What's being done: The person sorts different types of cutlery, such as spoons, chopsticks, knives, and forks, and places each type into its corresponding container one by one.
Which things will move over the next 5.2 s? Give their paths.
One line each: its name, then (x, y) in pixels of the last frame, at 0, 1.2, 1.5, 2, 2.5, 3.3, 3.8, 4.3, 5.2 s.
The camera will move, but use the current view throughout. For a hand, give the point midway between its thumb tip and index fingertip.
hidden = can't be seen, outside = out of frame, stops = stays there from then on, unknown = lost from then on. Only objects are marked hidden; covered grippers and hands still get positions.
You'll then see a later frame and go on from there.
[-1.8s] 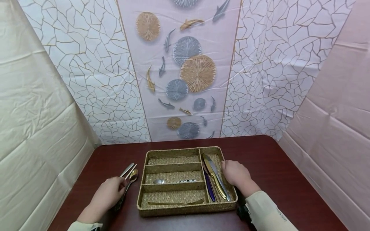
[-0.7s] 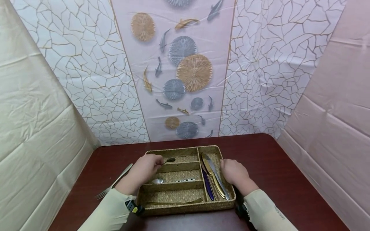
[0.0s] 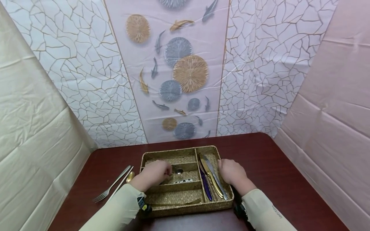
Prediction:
iridescent gold spoon: (125, 185) (125, 185) (125, 185) (125, 185) (123, 191) (122, 182) (147, 163) (166, 167) (172, 171)
left hand: (173, 174) (166, 165) (148, 162) (132, 182) (130, 188) (133, 177) (157, 161) (170, 164) (174, 169)

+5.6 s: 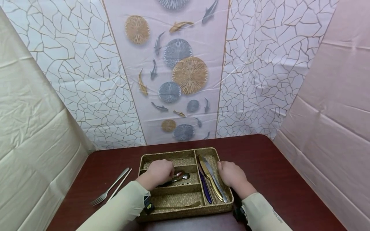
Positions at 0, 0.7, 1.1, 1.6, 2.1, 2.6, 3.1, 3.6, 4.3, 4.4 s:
white chopstick: (120, 185) (120, 185) (120, 185) (120, 185) (120, 185) (115, 190) (116, 190) (127, 169) (149, 159) (152, 158)
left hand: (173, 174) (171, 175) (162, 170) (142, 162) (127, 184) (122, 190) (123, 187) (136, 165) (160, 153) (162, 153)

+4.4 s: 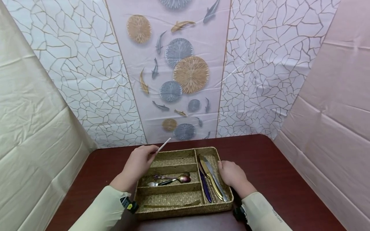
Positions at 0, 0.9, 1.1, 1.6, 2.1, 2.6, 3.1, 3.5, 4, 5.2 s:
white chopstick: (153, 156) (163, 156) (166, 158) (170, 162) (171, 162) hidden hidden hidden hidden hidden
left hand: (163, 152) (165, 158) (169, 160) (171, 162) (171, 162) (172, 162) (161, 151) (133, 156) (126, 176) (124, 179)

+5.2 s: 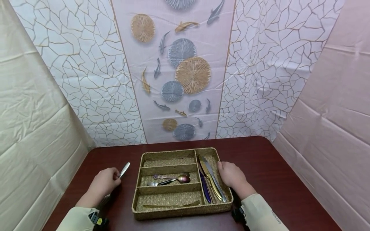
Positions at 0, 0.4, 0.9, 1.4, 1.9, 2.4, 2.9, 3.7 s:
silver fork: (116, 180) (123, 172) (150, 173) (165, 189) (169, 195) (169, 202) (167, 203) (165, 204)
left hand: (124, 178) (134, 167) (158, 169) (174, 186) (179, 195) (174, 197) (173, 198) (154, 176)

